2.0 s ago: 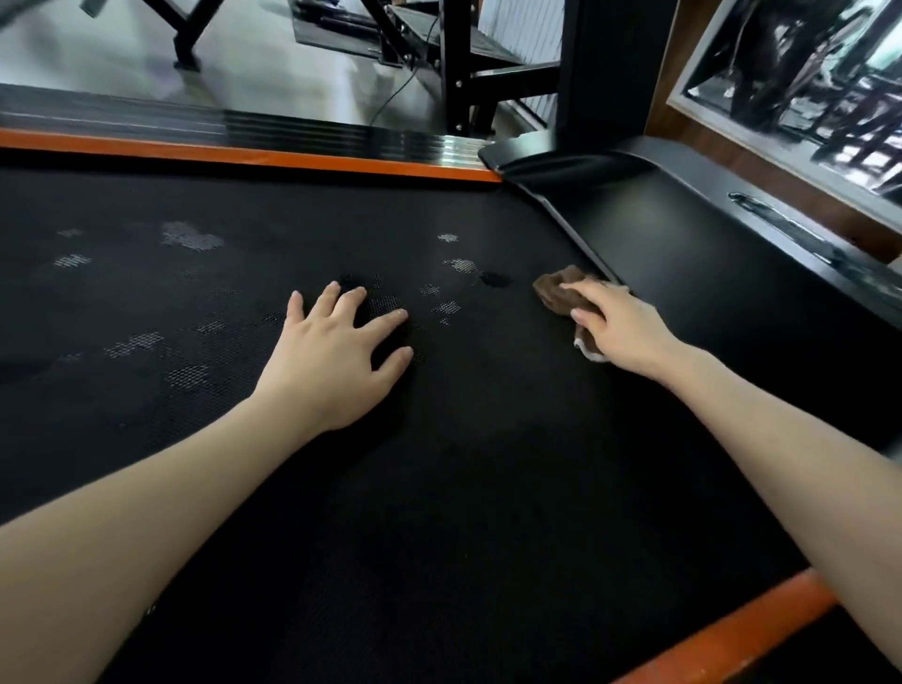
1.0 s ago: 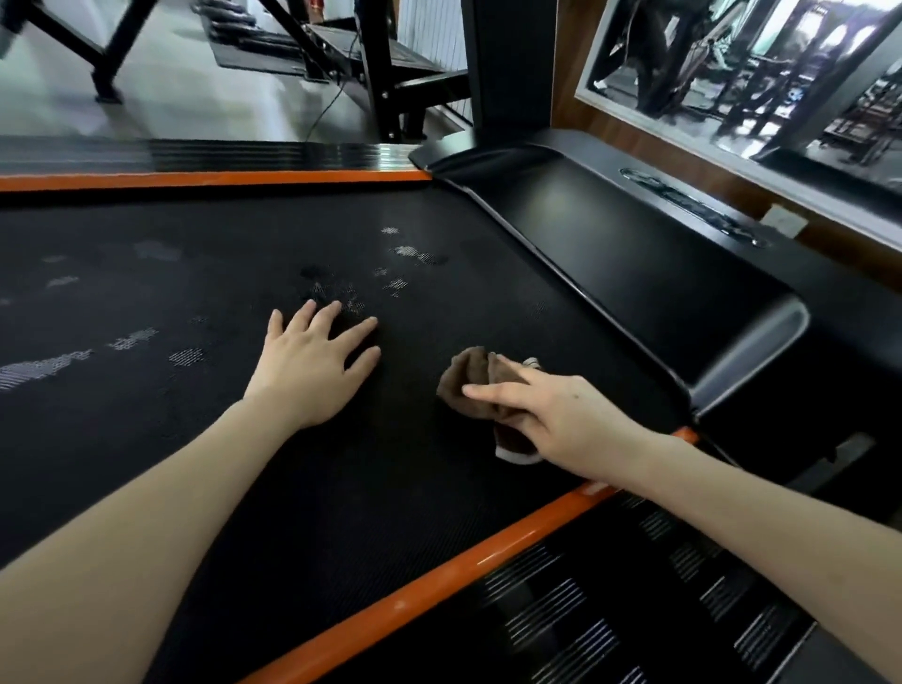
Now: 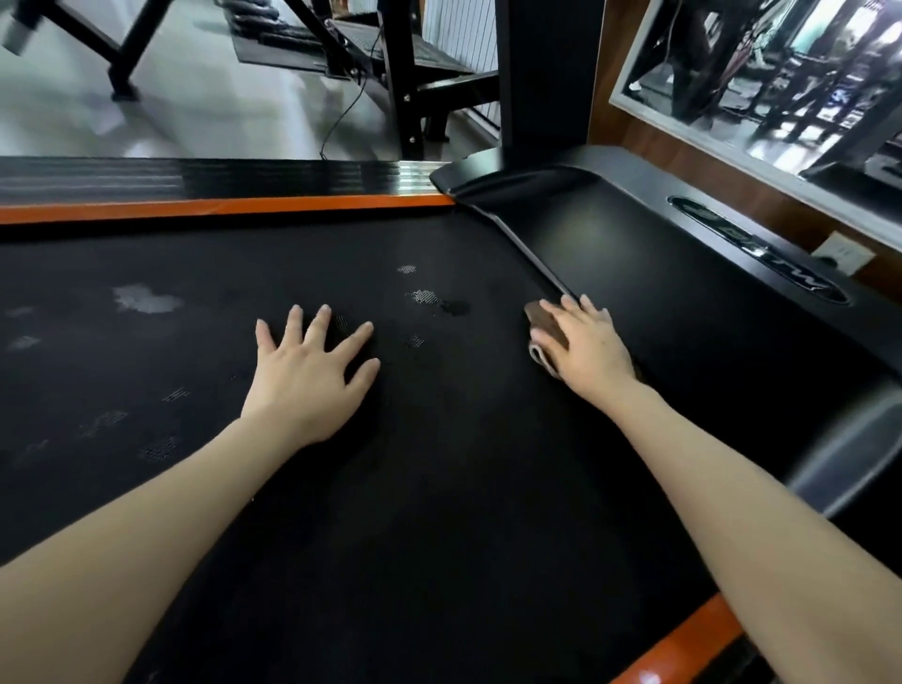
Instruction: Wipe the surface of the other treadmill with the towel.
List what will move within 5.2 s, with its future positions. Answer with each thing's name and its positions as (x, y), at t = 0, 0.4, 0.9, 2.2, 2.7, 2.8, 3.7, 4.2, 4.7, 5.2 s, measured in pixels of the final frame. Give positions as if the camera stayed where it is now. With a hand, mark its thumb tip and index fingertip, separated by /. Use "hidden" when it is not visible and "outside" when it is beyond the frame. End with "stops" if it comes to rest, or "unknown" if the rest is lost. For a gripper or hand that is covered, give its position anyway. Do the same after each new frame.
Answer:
brown towel with white trim: (557, 336) (487, 405) (463, 335) (447, 253) (463, 234) (472, 236) (594, 406) (462, 346) (434, 315) (411, 299)
left hand: (375, 358)/(369, 316) (374, 358)/(368, 312) (372, 358)/(369, 314) (307, 284)/(315, 258) (296, 284)/(312, 258) (297, 283)/(313, 258) (300, 284)/(302, 256) (249, 373)/(239, 360) (253, 368)/(250, 353) (258, 374)/(250, 364)
right hand: (535, 328)/(543, 300) (426, 421)/(435, 362) (417, 319)/(419, 287) (407, 229)/(422, 224) (436, 214)/(444, 206) (445, 215)/(454, 205) (560, 401)/(551, 357) (421, 331)/(422, 303) (394, 297)/(394, 270) (375, 280)/(378, 256)

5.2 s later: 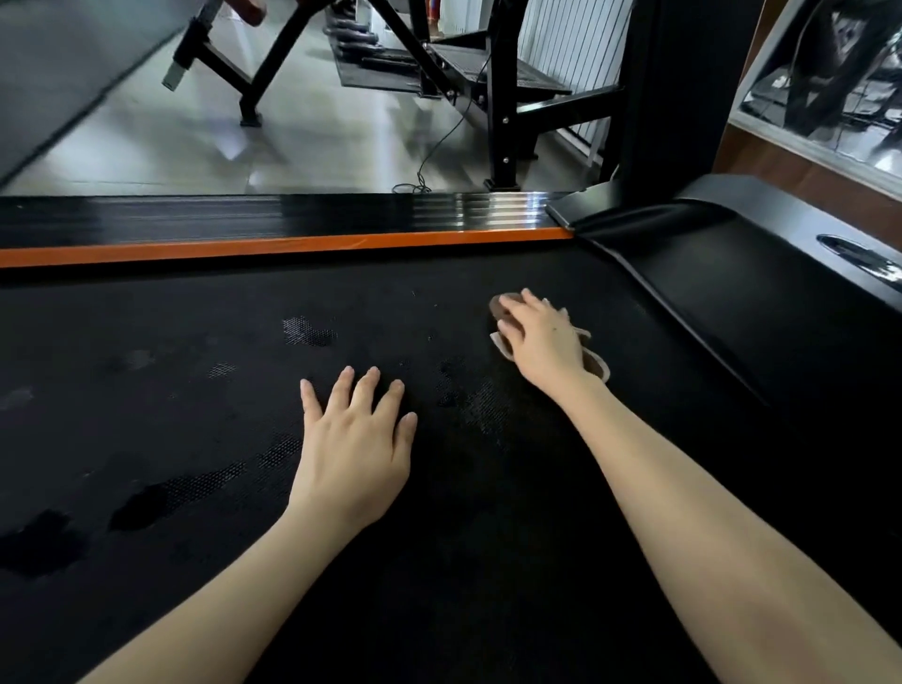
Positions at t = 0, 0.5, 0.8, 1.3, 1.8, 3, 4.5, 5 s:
brown towel with white trim: (536, 338) (539, 334) (535, 321) (448, 359) (406, 325) (530, 397) (833, 615) outside
left hand: (411, 413)/(392, 396) (412, 415)/(394, 391) (343, 366)/(332, 337) (334, 375)/(325, 359) (333, 373)/(331, 347) (335, 370)/(328, 339) (411, 619)/(414, 504) (345, 573)/(359, 504)
right hand: (503, 318)/(504, 293) (509, 314)/(507, 291) (505, 303)/(504, 279) (437, 358)/(421, 324) (397, 323)/(386, 293) (519, 401)/(501, 359) (818, 636)/(789, 545) outside

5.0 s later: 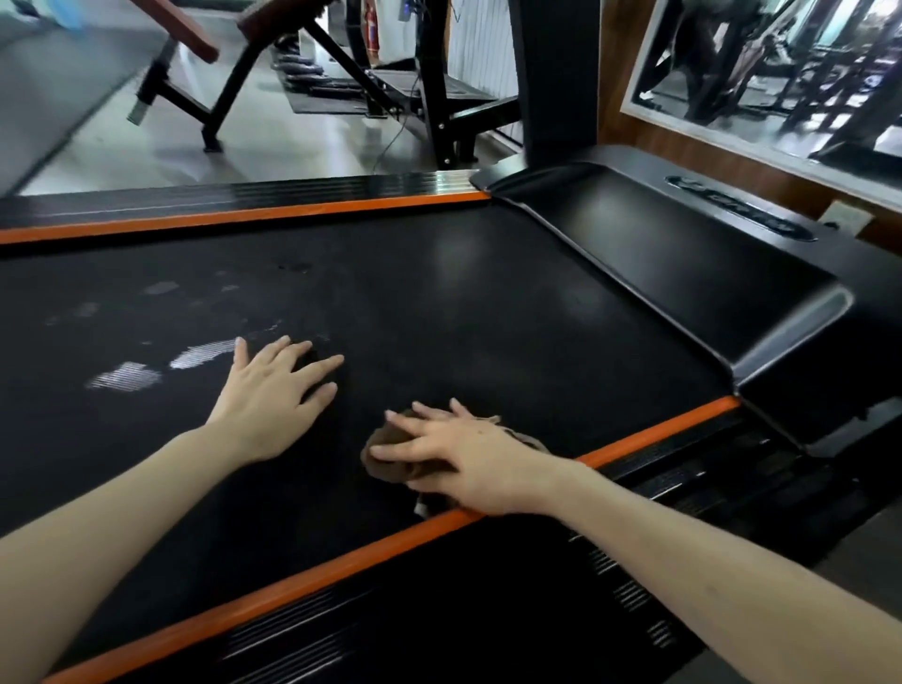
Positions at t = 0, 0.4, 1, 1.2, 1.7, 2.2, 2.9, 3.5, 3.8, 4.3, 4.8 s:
brown towel with white trim: (423, 458) (422, 385) (354, 391) (330, 407) (327, 402) (349, 290) (300, 305) (281, 298) (321, 264) (321, 244) (267, 325)
left hand: (336, 375)/(342, 349) (255, 390)/(260, 360) (255, 392)/(264, 356) (263, 398)/(261, 377) (262, 402)/(261, 384) (205, 324)/(213, 305) (175, 298)/(194, 276) (175, 302)/(194, 280) (189, 303)/(197, 282) stops
right hand: (412, 471)/(372, 435) (400, 381)/(383, 346) (340, 390)/(309, 358) (344, 412)/(298, 388) (333, 410)/(286, 389) (337, 284)/(327, 265) (287, 312)/(259, 286) (277, 300)/(254, 279) (303, 261)/(295, 242) (289, 237)/(298, 225) (269, 338)/(234, 313)

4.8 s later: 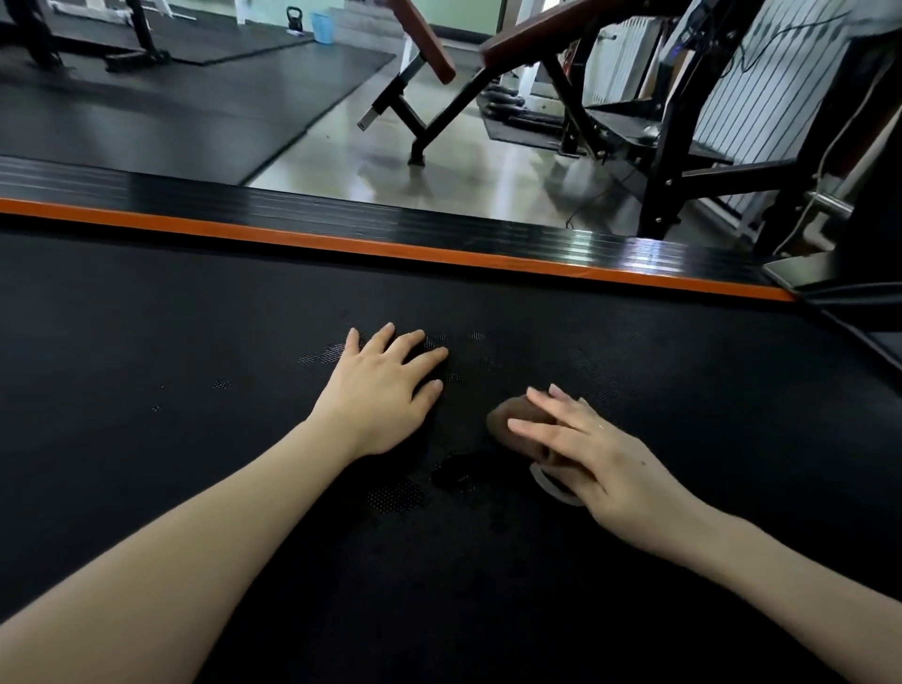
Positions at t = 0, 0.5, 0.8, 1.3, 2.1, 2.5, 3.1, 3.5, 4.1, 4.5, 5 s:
brown towel with white trim: (543, 443) (545, 354) (591, 316) (472, 324) (518, 424) (533, 569) (479, 555) (464, 555) (417, 650) outside outside
left hand: (440, 376)/(447, 339) (442, 374)/(447, 342) (439, 378)/(446, 342) (442, 374)/(447, 342) (437, 374)/(445, 338) (434, 375)/(441, 342) (254, 569)/(261, 495) (251, 565)/(263, 493) (242, 552)/(261, 484) (243, 545)/(263, 486) (254, 556)/(263, 496)
right hand: (539, 460)/(506, 413) (538, 361)/(515, 330) (578, 307)/(571, 290) (467, 329)/(451, 301) (464, 400)/(450, 363) (453, 577)/(445, 478) (403, 562)/(429, 474) (385, 509)/(407, 442) (322, 590)/(349, 502) outside outside

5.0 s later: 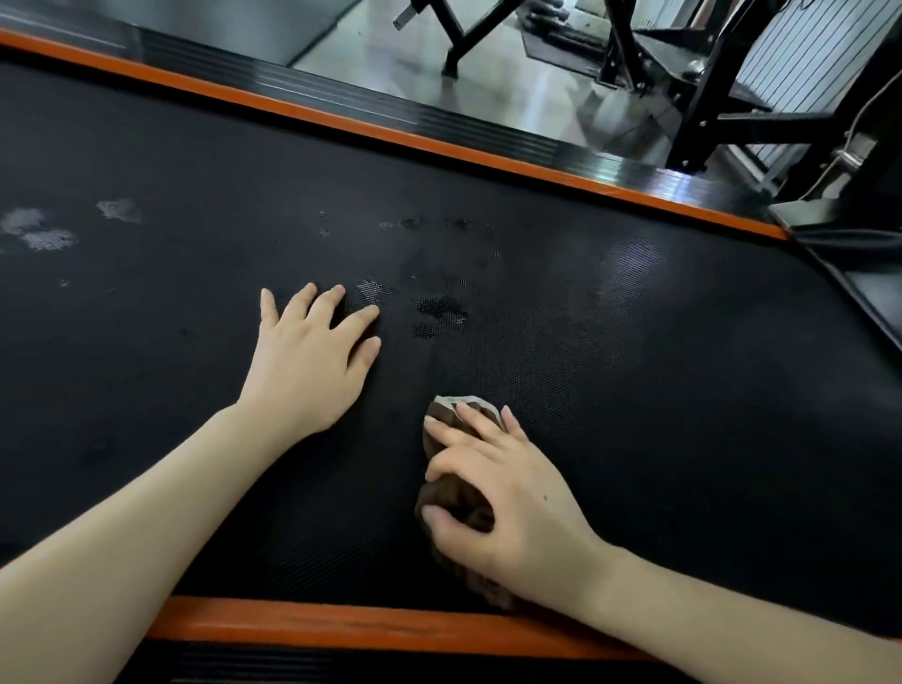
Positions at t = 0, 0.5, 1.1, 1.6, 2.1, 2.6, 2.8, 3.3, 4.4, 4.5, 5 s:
brown towel with white trim: (468, 494) (472, 302) (484, 282) (547, 244) (534, 252) (421, 205) (426, 232) (442, 371) (581, 343) (541, 323) (417, 468)
left hand: (377, 337)/(365, 316) (376, 336)/(373, 305) (367, 308)/(363, 297) (363, 245)/(360, 212) (362, 240)/(358, 210) (365, 244)/(359, 211) (359, 243)/(358, 213) (349, 251)/(351, 225) (337, 293)/(339, 261) (339, 297)/(343, 263) (297, 302)/(317, 266)
right hand: (423, 507)/(423, 481) (434, 257)/(454, 268) (456, 241)/(465, 232) (532, 206)/(554, 210) (522, 213)/(528, 216) (402, 165)/(411, 174) (401, 202)/(405, 190) (408, 335)/(400, 316) (580, 292)/(569, 300) (537, 273)/(530, 282) (417, 502)/(391, 461)

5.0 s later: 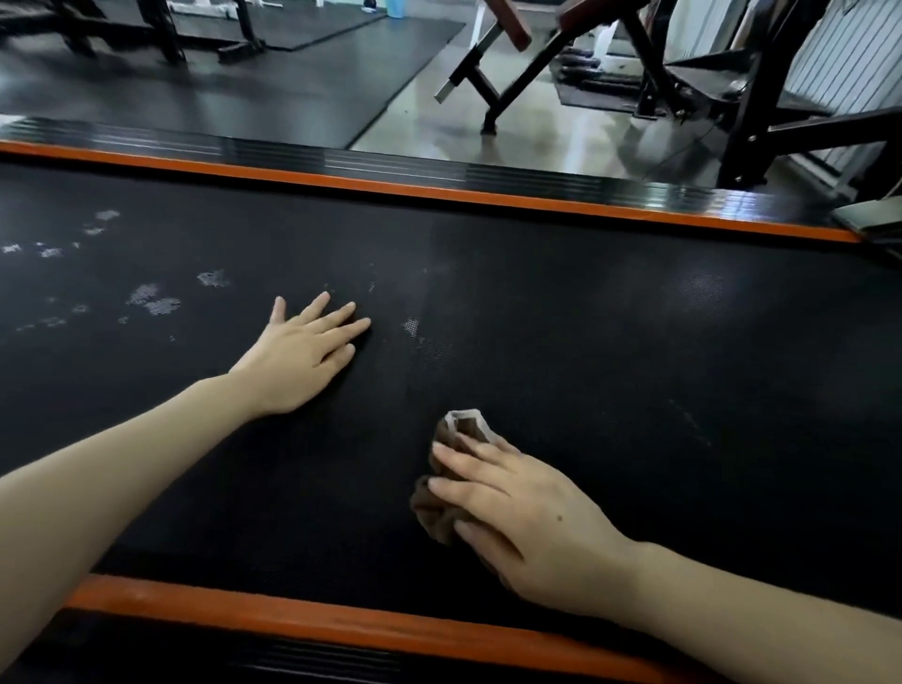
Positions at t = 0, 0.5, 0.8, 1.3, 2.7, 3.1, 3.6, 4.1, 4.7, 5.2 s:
brown towel with white trim: (458, 487) (431, 366) (334, 437) (401, 305) (357, 340) (379, 344) (281, 422) (234, 408) (331, 319) (371, 267)
left hand: (350, 341)/(367, 310) (322, 316)/(342, 289) (320, 313)/(338, 283) (318, 299)/(327, 268) (314, 295)/(324, 271) (216, 309)/(238, 281) (168, 336)/(193, 301) (136, 332)/(195, 301) (138, 329)/(196, 299) (128, 261)/(164, 246)
right hand: (459, 518)/(435, 481) (397, 331)/(397, 318) (316, 457)/(325, 424) (380, 276)/(388, 264) (327, 320)/(341, 308) (355, 308)/(362, 299) (241, 398)/(256, 379) (192, 391)/(201, 377) (296, 284)/(301, 275) (350, 227)/(358, 229)

